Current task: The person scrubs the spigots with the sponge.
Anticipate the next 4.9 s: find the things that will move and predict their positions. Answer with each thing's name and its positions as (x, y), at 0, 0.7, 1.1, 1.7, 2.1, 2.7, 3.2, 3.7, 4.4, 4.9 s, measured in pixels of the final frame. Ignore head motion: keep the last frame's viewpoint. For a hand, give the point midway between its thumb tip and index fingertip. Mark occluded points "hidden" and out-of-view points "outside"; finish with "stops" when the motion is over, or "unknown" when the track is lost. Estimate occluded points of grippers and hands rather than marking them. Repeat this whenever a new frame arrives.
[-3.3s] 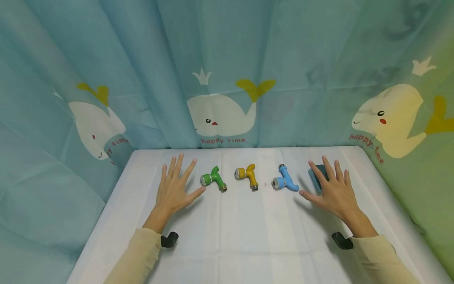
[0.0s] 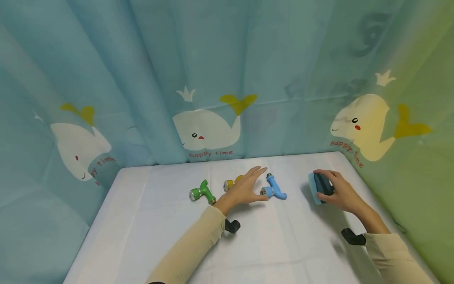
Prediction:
blue spigot: (275, 189) (276, 189) (274, 189) (270, 183) (264, 190) (260, 195) (260, 196) (257, 195) (253, 191) (254, 193)
blue two-layer sponge: (320, 188) (324, 194) (324, 195) (315, 192) (297, 188) (277, 194) (278, 195) (288, 192) (308, 202) (303, 200)
left hand: (267, 184) (273, 187) (271, 187) (265, 182) (261, 188) (261, 191) (260, 193) (255, 192) (246, 187) (249, 188)
right hand: (316, 183) (320, 189) (320, 190) (312, 188) (295, 185) (273, 190) (273, 195) (282, 194) (303, 200) (299, 199)

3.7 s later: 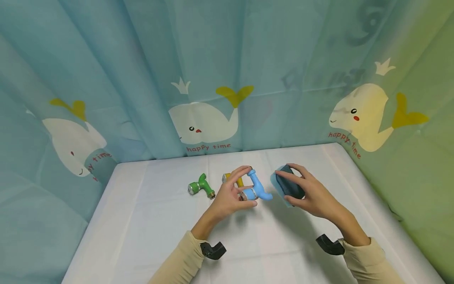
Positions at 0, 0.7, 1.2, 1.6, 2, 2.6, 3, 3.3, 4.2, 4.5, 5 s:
blue spigot: (256, 189) (252, 185) (253, 186) (255, 188) (249, 176) (255, 190) (255, 189) (256, 194) (255, 196) (256, 203) (255, 197)
blue two-layer sponge: (287, 185) (306, 195) (302, 193) (273, 192) (264, 194) (276, 192) (274, 192) (276, 185) (273, 179) (265, 181) (271, 180)
left hand: (254, 186) (244, 180) (247, 182) (252, 183) (250, 184) (249, 186) (248, 186) (250, 189) (250, 191) stops
right hand: (280, 187) (302, 193) (298, 192) (271, 191) (258, 193) (269, 189) (266, 190) (268, 189) (263, 189) (261, 187) (263, 185)

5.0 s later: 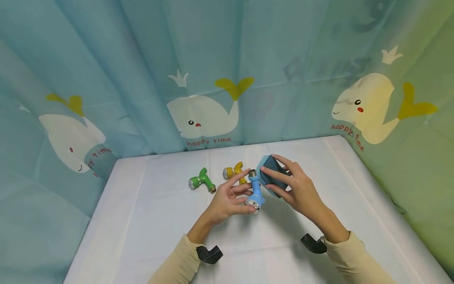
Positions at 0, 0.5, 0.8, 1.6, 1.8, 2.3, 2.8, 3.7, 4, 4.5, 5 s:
blue spigot: (256, 192) (258, 202) (258, 202) (256, 201) (256, 200) (255, 195) (252, 183) (250, 181) (248, 178) (240, 177) (245, 183)
blue two-layer sponge: (272, 175) (273, 179) (274, 176) (274, 185) (278, 181) (279, 176) (274, 178) (276, 180) (270, 191) (279, 190) (276, 189)
left hand: (253, 189) (257, 200) (257, 202) (257, 201) (257, 202) (255, 195) (251, 183) (246, 178) (243, 175) (240, 171) (243, 175)
right hand: (264, 180) (263, 180) (265, 178) (267, 180) (267, 182) (269, 180) (264, 189) (270, 186) (265, 188) (275, 187) (275, 186)

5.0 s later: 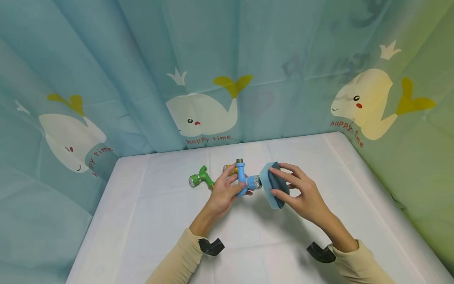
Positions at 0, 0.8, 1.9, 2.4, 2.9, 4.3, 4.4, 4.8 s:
blue two-layer sponge: (274, 185) (272, 186) (268, 190) (265, 186) (267, 178) (265, 184) stops
right hand: (273, 183) (269, 180) (263, 182) (267, 177) (266, 177) (260, 182) (259, 183) (259, 185)

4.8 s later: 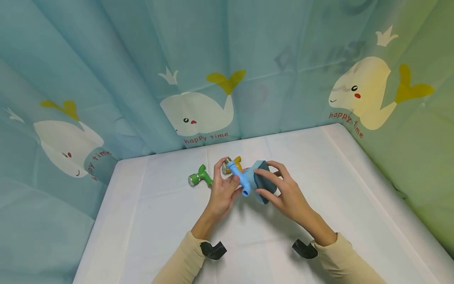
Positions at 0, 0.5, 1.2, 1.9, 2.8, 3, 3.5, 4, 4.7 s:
blue spigot: (242, 177) (239, 176) (246, 188) (249, 194) (241, 185) (241, 185) (233, 174) stops
blue two-layer sponge: (262, 181) (260, 181) (264, 183) (264, 181) (259, 185) (263, 181) (253, 183) (256, 180) (259, 176)
left hand: (233, 167) (228, 166) (244, 181) (251, 187) (240, 175) (237, 174) (228, 166) (225, 164) (222, 164)

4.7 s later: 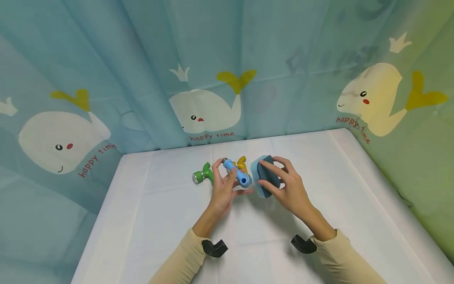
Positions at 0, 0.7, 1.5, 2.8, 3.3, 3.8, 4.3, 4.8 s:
blue spigot: (240, 174) (246, 180) (248, 192) (244, 192) (241, 192) (241, 188) (240, 187) (239, 176)
blue two-layer sponge: (265, 177) (276, 175) (259, 176) (259, 179) (257, 179) (255, 176) (257, 181) (263, 184)
left hand: (229, 163) (239, 174) (244, 181) (242, 179) (240, 179) (239, 175) (239, 175) (235, 169)
right hand: (260, 175) (271, 172) (256, 181) (254, 183) (254, 183) (250, 183) (255, 191) (253, 188)

